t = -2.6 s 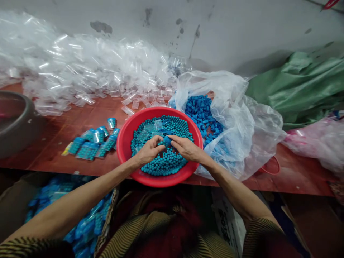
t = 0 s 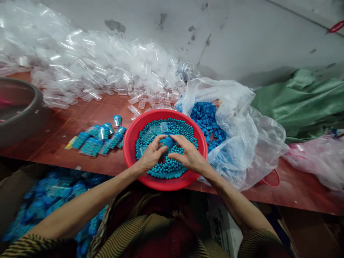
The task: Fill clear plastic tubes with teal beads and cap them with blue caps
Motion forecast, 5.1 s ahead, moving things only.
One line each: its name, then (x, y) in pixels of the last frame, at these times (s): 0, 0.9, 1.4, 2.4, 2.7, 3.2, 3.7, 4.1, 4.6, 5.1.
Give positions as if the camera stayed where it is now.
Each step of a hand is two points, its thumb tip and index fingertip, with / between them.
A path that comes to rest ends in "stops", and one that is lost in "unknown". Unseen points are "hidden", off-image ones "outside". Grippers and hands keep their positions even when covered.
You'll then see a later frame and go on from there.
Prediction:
clear plastic tube: (166, 145) (163, 150) (101, 120) (112, 120) stops
blue cap: (168, 141) (164, 145) (103, 115) (111, 117) stops
clear plastic tube: (143, 151) (143, 151) (143, 151) (157, 152) (177, 153) (176, 144) (170, 146) (164, 148) (163, 152) (160, 144)
left hand: (171, 147)/(169, 138) (169, 147)/(168, 143) (105, 118)/(98, 110) (153, 161)/(152, 160) (179, 155)/(176, 155) (176, 143)/(170, 144) (171, 145)/(169, 141) (169, 146)/(165, 142) (165, 147)/(169, 146) (160, 137)/(169, 135)
right hand: (166, 155)/(166, 137) (157, 161)/(160, 136) (156, 155)/(155, 148) (184, 148)/(179, 141) (186, 143)/(181, 137) (173, 137)/(173, 134) (180, 143)/(178, 143) (175, 143)/(176, 141) (170, 156)/(165, 157) (172, 151)/(169, 155)

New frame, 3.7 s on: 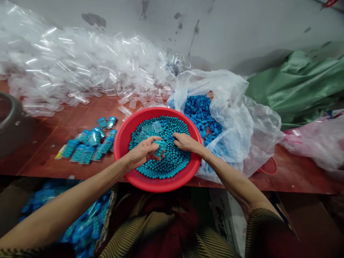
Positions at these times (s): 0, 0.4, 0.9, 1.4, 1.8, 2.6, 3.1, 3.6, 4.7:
clear plastic tube: (160, 148) (154, 151) (152, 156) (152, 146) (150, 148) (153, 148) (155, 147) (154, 148) (156, 151)
blue cap: (173, 137) (170, 139) hidden hidden hidden (161, 141) (159, 141) (157, 144) (159, 145)
left hand: (163, 146)/(162, 140) (160, 147)/(158, 142) (155, 149)/(161, 147) (150, 139)/(160, 135) (156, 146)/(157, 140) (159, 147)/(159, 142) (160, 147)/(162, 139) (159, 147)/(159, 140) (159, 150)/(160, 143)
right hand: (174, 141)/(173, 141) (169, 141)/(170, 140) (165, 156)/(161, 157) (167, 150)/(165, 154) (169, 149)/(169, 151) (166, 143)/(160, 140) (163, 147)/(157, 144) (162, 147)/(158, 147) (153, 162)/(155, 139)

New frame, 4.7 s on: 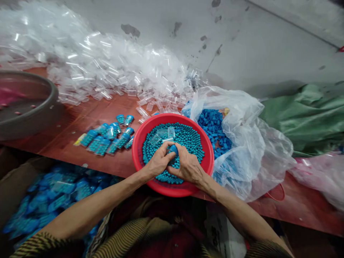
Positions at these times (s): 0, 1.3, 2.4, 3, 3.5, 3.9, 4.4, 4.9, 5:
clear plastic tube: (172, 154) (166, 155) (124, 129) stops
blue cap: (174, 149) (166, 150) (127, 127) stops
clear plastic tube: (171, 133) (171, 133) (172, 137) (168, 150) (174, 155) (183, 148) (185, 147) (181, 149) (182, 150)
blue cap: hidden hidden hidden hidden (185, 143) (194, 138) (187, 143) (182, 146) (182, 147)
left hand: (177, 154)/(177, 147) (171, 153)/(172, 151) (169, 144)/(169, 137) (166, 157)/(166, 151) (174, 160)/(171, 159) (190, 150)/(186, 150) (188, 151)/(181, 149) (186, 152)/(182, 149) (186, 152)/(183, 146)
right hand: (167, 164)/(172, 142) (159, 170)/(164, 144) (181, 142)/(182, 138) (181, 145)/(184, 140) (184, 148)/(185, 144) (194, 141)/(189, 135) (189, 147)/(184, 139) (186, 149)/(180, 144) (186, 150)/(179, 145)

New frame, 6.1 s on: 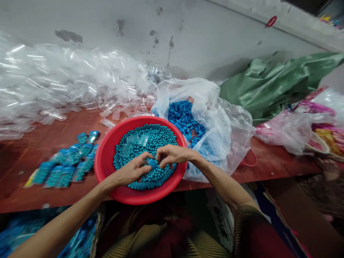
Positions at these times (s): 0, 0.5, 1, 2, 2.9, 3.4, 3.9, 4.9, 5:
clear plastic tube: (150, 166) (146, 159) (144, 163) (80, 143) hidden hidden hidden hidden hidden
blue cap: (152, 163) (148, 154) (144, 158) (81, 138) hidden hidden hidden hidden hidden
translucent plastic bag of blue caps: (203, 128) (203, 128) (203, 128) (203, 128) (203, 128) (201, 131) (199, 137) (219, 126) (221, 120)
left hand: (154, 165)/(153, 160) (151, 159)/(150, 147) (152, 159)/(151, 155) (85, 142)/(77, 131) (144, 155)/(143, 151) (165, 153)/(168, 148) (169, 155)/(172, 152) (209, 90)/(207, 95) (216, 84)/(215, 85)
right hand: (158, 168)/(157, 161) (144, 174)/(145, 152) (139, 178)/(142, 151) (147, 151)/(144, 145) (175, 138)/(172, 132) (209, 88)/(225, 76) (197, 111)/(197, 110) (203, 98)/(201, 89) unknown

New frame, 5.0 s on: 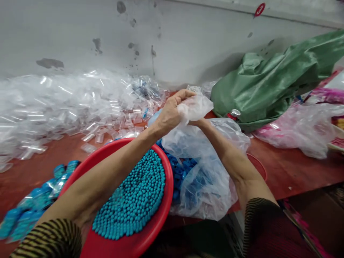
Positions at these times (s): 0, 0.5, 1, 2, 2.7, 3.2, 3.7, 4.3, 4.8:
clear plastic tube: (113, 170) (113, 170) (113, 170) (113, 170) (113, 170) (126, 187) (137, 184) (123, 184) (128, 184)
translucent plastic bag of blue caps: (196, 158) (190, 134) (193, 130) (190, 137) (190, 141) (184, 150) stops
handful of blue caps: hidden hidden hidden hidden (174, 142) (174, 141) (138, 161) (142, 166) (162, 144)
left hand: (191, 100)/(193, 98) (189, 209)/(195, 198) (195, 176)/(195, 174) (177, 144)/(176, 144) (117, 191)/(114, 185) (132, 194)/(133, 182) (146, 180)/(144, 178) (133, 177)/(131, 174) (131, 175)/(130, 170)

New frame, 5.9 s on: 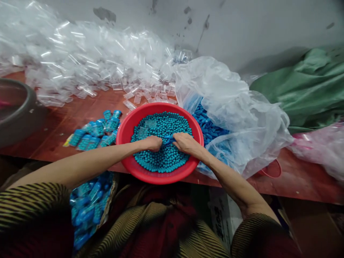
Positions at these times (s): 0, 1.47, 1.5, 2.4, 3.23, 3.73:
clear plastic tube: (161, 144) (163, 137) (163, 137) (161, 141) (160, 139) (158, 145)
blue cap: hidden (182, 129) (181, 129) (164, 137) (160, 135) (158, 140)
left hand: (157, 148)/(158, 149) (169, 137)/(165, 136) (169, 138)/(164, 137) (166, 142)/(166, 133) (164, 142)/(164, 129) (165, 143)/(164, 140)
right hand: (173, 143)/(173, 141) (180, 130)/(179, 130) (179, 130)/(179, 130) (168, 140)/(163, 143) (156, 150)/(158, 128) (154, 157)/(158, 131)

